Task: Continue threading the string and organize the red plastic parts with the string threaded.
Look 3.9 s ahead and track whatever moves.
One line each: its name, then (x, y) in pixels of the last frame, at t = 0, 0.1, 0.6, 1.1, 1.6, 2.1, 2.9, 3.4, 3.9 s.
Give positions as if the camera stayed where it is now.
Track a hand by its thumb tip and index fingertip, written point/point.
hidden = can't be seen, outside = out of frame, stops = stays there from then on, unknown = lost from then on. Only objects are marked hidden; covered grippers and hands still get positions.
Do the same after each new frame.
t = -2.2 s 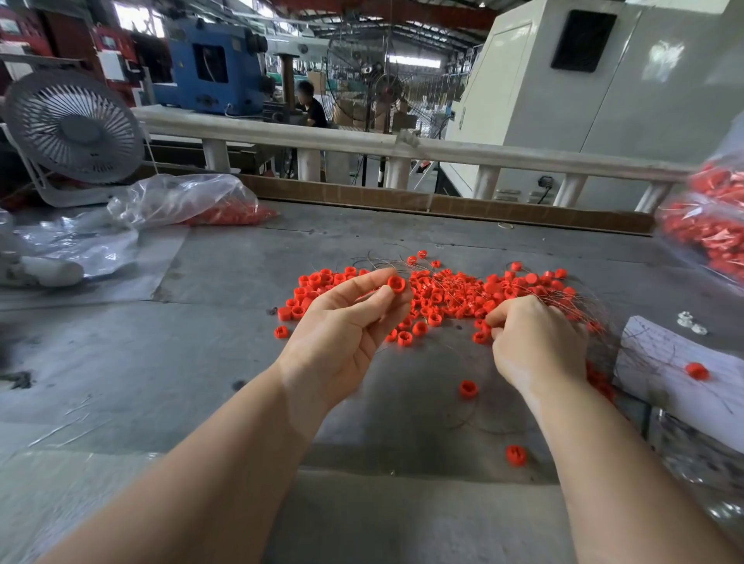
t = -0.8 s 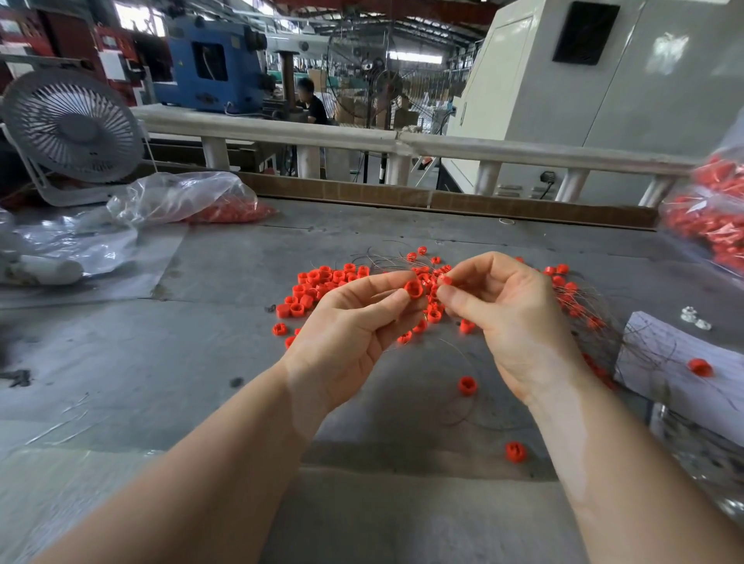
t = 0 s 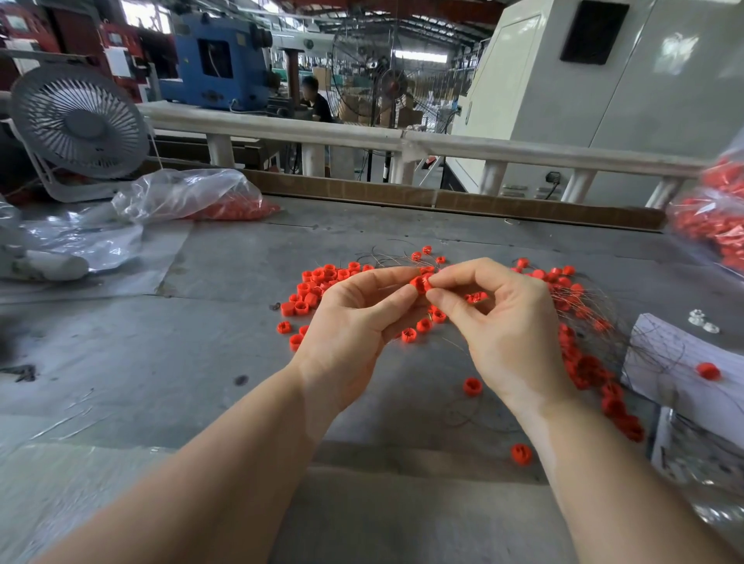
red plastic cap: (418, 284) (419, 284) (420, 284) (421, 285) (422, 285) (422, 284) (427, 295) (436, 291) (437, 298)
red plastic insert with thin string: (428, 283) (428, 282) (427, 283) (427, 284) (427, 284) (426, 283) (430, 295) (436, 291) (437, 298)
left hand: (417, 293)/(428, 276) (420, 294)/(434, 278) (420, 289)/(434, 275) (424, 291)/(432, 273) (423, 295)/(433, 273) (423, 296)/(432, 275) (419, 300)/(433, 288) (408, 318)/(447, 298) (410, 321)/(447, 301)
right hand: (423, 288)/(427, 280) (423, 289)/(426, 280) (424, 294)/(425, 287) (424, 295)/(424, 290) (428, 291)/(425, 287) (431, 287)/(423, 283) (424, 303)/(428, 297) (433, 298)/(437, 298) (435, 302)/(440, 305)

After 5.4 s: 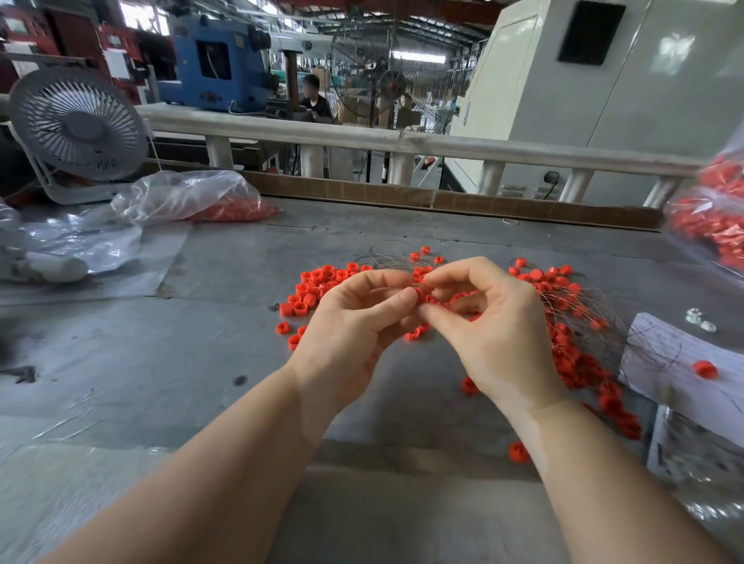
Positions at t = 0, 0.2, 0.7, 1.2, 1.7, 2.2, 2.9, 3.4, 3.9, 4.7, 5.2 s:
red plastic cap: (417, 294) (414, 292) (416, 291) (423, 295) hidden hidden (428, 288) (427, 289) (427, 281) (425, 279) (423, 287)
red plastic insert with thin string: (418, 294) (417, 292) (418, 291) (423, 295) hidden hidden (430, 288) (429, 289) (428, 281) (425, 279) (423, 287)
left hand: (414, 299)/(414, 285) (411, 296)/(411, 278) (413, 294)/(414, 278) (416, 297)/(432, 282) (425, 303)/(442, 297) (423, 318)/(443, 305) (427, 301)/(452, 278) (430, 304)/(439, 278) (423, 282)/(443, 281) (419, 280)/(441, 295) (432, 301)/(433, 280)
right hand: (417, 303)/(421, 285) (423, 293)/(428, 275) (429, 286)/(428, 276) (426, 293)/(422, 288) (402, 303)/(395, 288) (401, 307)/(411, 299) (442, 272)/(433, 266) (438, 273)/(441, 265) (437, 273)/(435, 267) (437, 273)/(429, 268) (432, 281)/(426, 278)

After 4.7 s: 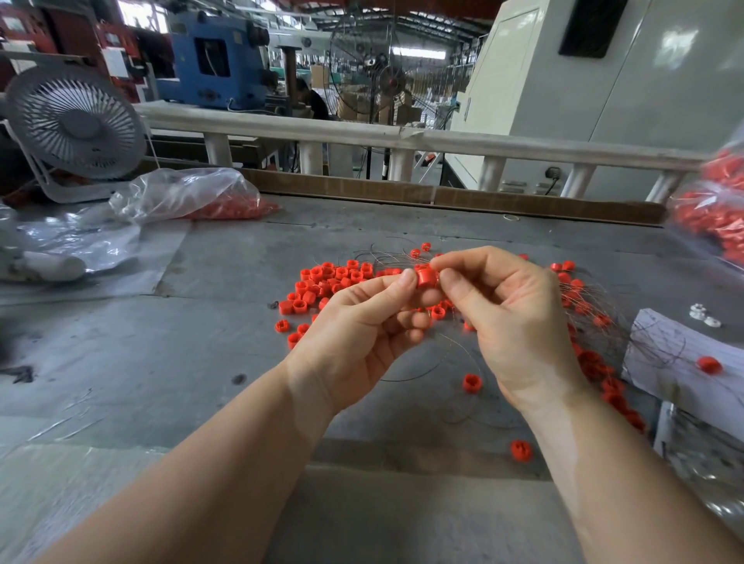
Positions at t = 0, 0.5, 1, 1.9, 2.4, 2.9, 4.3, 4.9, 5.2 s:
red plastic cap: (425, 276) (423, 283) (420, 290) hidden hidden (430, 283) (432, 284) (427, 281) (423, 272)
red plastic insert with thin string: (425, 276) (423, 283) (420, 290) hidden hidden (430, 283) (432, 284) (427, 281) (423, 272)
left hand: (419, 276)/(441, 291) (432, 297)/(433, 277) (430, 298)/(429, 288) (451, 315)/(431, 294) (462, 324)/(447, 287) (438, 303)/(435, 277) (431, 289)/(440, 277) (424, 288)/(438, 276) (425, 290)/(425, 288)
right hand: (437, 269)/(429, 264) (432, 278)/(426, 275) (418, 287)/(410, 276) (430, 290)/(419, 307) (427, 277)/(428, 303) (437, 282)/(436, 256) (438, 284)/(440, 261) (428, 287)/(439, 262) (417, 297)/(433, 268)

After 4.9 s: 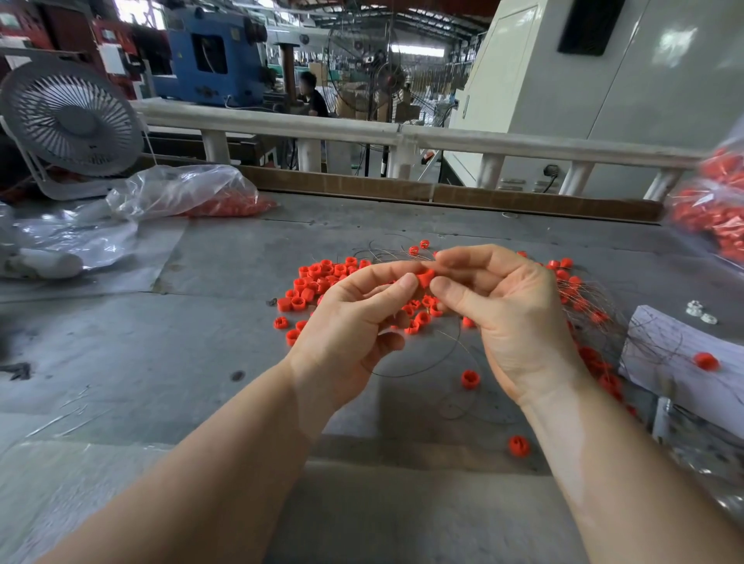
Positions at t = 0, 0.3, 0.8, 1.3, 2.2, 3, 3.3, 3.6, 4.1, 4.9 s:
red plastic cap: (425, 278) (421, 269) (414, 281) (424, 290) (394, 270) (386, 265) (404, 270) (421, 274) (425, 274) (399, 262)
red plastic insert with thin string: (425, 278) (421, 269) (414, 281) (424, 290) (394, 270) (386, 265) (403, 269) (421, 274) (425, 274) (399, 262)
left hand: (422, 284)/(436, 273) (423, 287)/(423, 285) (426, 286)/(433, 273) (426, 299)/(444, 287) (408, 273)/(410, 263) (408, 268)/(408, 247) (414, 260)/(424, 283) (443, 290)/(451, 270) (440, 291)/(449, 263) (406, 265)/(435, 258)
right hand: (426, 284)/(437, 258) (416, 294)/(431, 264) (435, 271)/(433, 262) (405, 296)/(397, 277) (413, 292)/(412, 295) (453, 269)/(449, 276) (417, 279)/(416, 262) (426, 274)/(427, 261) (429, 272)/(430, 261) (425, 278)/(423, 276)

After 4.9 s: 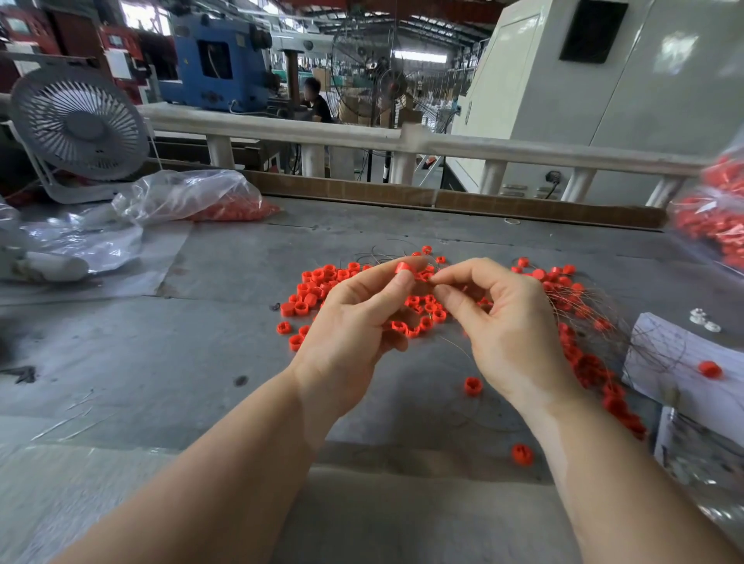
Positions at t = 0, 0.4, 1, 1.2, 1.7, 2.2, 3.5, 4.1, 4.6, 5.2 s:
red plastic cap: (403, 269) (341, 254) hidden hidden hidden hidden hidden hidden hidden hidden
red plastic insert with thin string: (403, 269) (341, 254) hidden hidden hidden hidden hidden hidden hidden hidden
small red plastic part: hidden hidden hidden hidden hidden hidden (436, 334) (431, 335) (439, 321) (449, 304)
left hand: (410, 272)/(439, 265) (347, 253)/(366, 248) (381, 276)/(403, 281) (381, 273)/(403, 279) (382, 269)/(394, 275) (371, 300)/(378, 290) (408, 330)/(417, 313) (407, 339)/(426, 339) (429, 345)/(437, 340) (397, 306)/(401, 305)
right hand: (429, 284)/(427, 283) (450, 288)/(445, 291) (553, 272)/(537, 245) (575, 276)/(555, 244) (578, 265)/(571, 235) (498, 301)/(492, 289) (439, 328)/(425, 316) (430, 331)/(418, 333) (438, 324)/(428, 325) (444, 301)/(442, 301)

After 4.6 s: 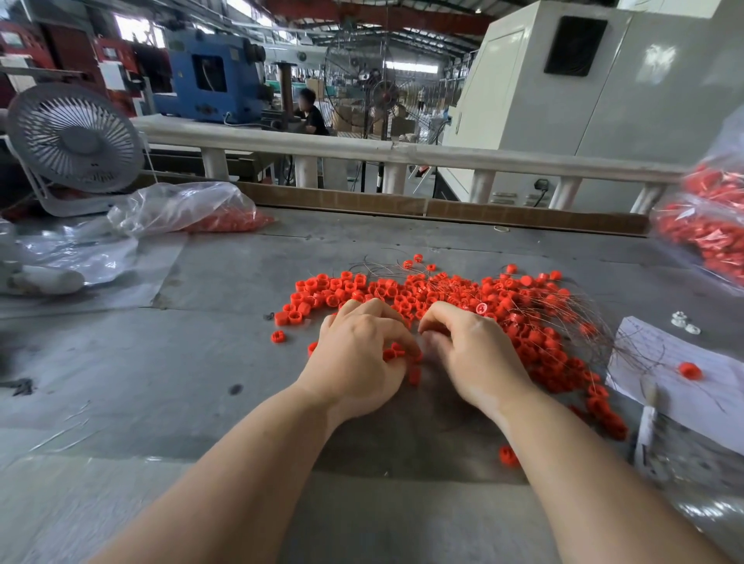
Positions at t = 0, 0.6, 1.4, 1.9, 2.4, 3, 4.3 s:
small red plastic part: (428, 328) (437, 311) (523, 289) hidden hidden hidden hidden
left hand: (418, 351)/(426, 346) (387, 314)/(391, 312) (444, 390)/(443, 362) (440, 385)/(442, 368) (412, 335)/(411, 322) (399, 326)/(397, 313) (392, 309)/(398, 302)
right hand: (427, 330)/(417, 332) (432, 308)/(430, 309) (532, 281)/(535, 268) (508, 293)/(540, 265) (526, 309)/(529, 264) (439, 347)/(449, 355) (453, 283)/(451, 282)

